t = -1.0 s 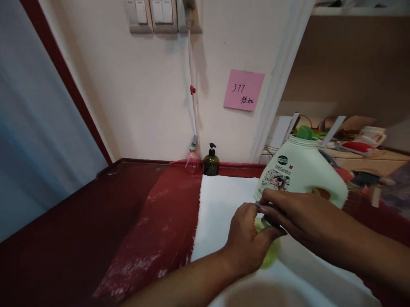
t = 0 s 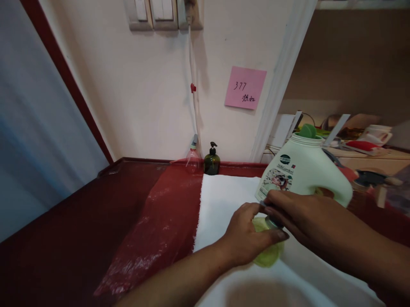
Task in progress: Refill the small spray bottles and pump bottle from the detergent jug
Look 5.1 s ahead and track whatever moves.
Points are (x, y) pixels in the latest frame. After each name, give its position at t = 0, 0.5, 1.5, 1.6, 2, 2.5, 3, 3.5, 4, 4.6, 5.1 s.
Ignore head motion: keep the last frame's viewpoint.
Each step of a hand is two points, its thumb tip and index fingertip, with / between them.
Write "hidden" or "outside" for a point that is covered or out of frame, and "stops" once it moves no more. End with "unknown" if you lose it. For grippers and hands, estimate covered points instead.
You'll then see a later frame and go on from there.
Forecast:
left hand: (290, 235)/(276, 219) (293, 231)/(277, 220) (295, 236)/(273, 216) (297, 236)/(272, 216) (290, 234)/(279, 225) (301, 237)/(274, 218) (292, 236)/(283, 227) (295, 232)/(277, 223) (288, 235)/(279, 220) (280, 281)/(282, 219) (289, 277)/(280, 222)
right hand: (267, 207)/(276, 215) (267, 209)/(276, 216) (274, 213)/(274, 217) (273, 214)/(273, 217) (273, 215)/(275, 218) (272, 214)/(275, 218) (273, 214)/(278, 219) (274, 214)/(276, 218) (276, 216)/(267, 205) (324, 249)/(317, 220) (295, 256)/(284, 228)

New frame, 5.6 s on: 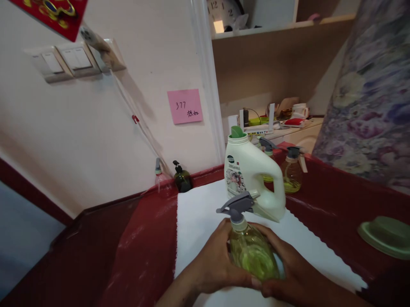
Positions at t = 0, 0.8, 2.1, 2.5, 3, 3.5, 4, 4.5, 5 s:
yellow spray bottle with grey and green trigger head: (250, 247) (254, 245) (252, 252) (253, 251) (253, 251) (257, 241) (271, 253) (312, 206) (317, 197)
left hand: (269, 299)/(252, 228) (250, 240)/(242, 209) (241, 228)/(242, 220) (244, 232)/(243, 219) (246, 233)/(245, 218) (271, 267)/(254, 217) (280, 290)/(259, 222) (265, 264)/(257, 231) (260, 256)/(258, 237)
right hand: (261, 291)/(243, 225) (257, 273)/(250, 221) (260, 286)/(245, 228) (260, 284)/(248, 226) (258, 284)/(248, 224) (263, 273)/(254, 217) (269, 273)/(252, 234) (303, 218)/(314, 195) (305, 204)/(315, 190)

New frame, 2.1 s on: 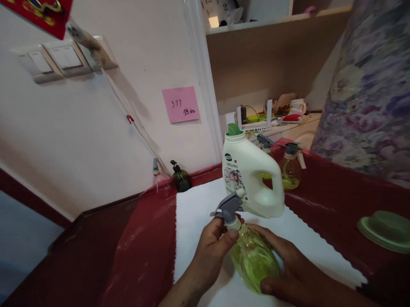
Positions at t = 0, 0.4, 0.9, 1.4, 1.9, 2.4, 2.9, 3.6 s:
yellow spray bottle with grey and green trigger head: (250, 252) (252, 251) (252, 252) (259, 243) (283, 255) (316, 202) (319, 193) hidden
left hand: (239, 228)/(240, 219) (242, 232)/(241, 218) (244, 232)/(243, 217) (269, 268)/(252, 216) (280, 290)/(257, 220) (265, 263)/(255, 229) (259, 256)/(257, 236) (258, 254)/(256, 236)
right hand: (260, 286)/(244, 226) (259, 283)/(246, 224) (257, 283)/(246, 223) (262, 273)/(252, 216) (268, 273)/(250, 233) (302, 215)/(313, 191) (304, 201)/(313, 186) unknown

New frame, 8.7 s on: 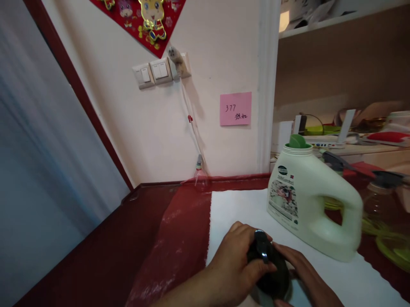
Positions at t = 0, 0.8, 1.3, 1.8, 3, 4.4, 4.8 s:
black pump head with white tube: (261, 244) (262, 246) (262, 245) (264, 246) (258, 230) (200, 206) (193, 211)
left hand: (279, 271)/(273, 246) (279, 271)/(273, 245) (277, 270)/(272, 245) (275, 266)/(272, 243) (270, 247)/(261, 226) (193, 207)/(202, 200) (184, 211)/(193, 205)

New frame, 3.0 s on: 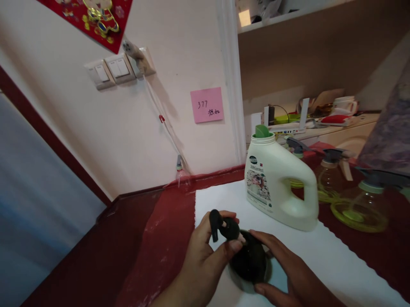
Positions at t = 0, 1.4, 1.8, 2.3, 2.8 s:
dark green pump bottle: (249, 259) (246, 260) (246, 257) (247, 256) (227, 234)
black pump head with white tube: (225, 227) (182, 209) (177, 215) stops
left hand: (241, 239)/(235, 219) (175, 212)/(184, 202) (167, 218)/(177, 209) (221, 267)/(215, 210) (237, 259)/(216, 209)
right hand: (263, 282)/(249, 234) (262, 281)/(248, 234) (261, 282)/(244, 232) (263, 286)/(245, 232) (265, 261)/(254, 226)

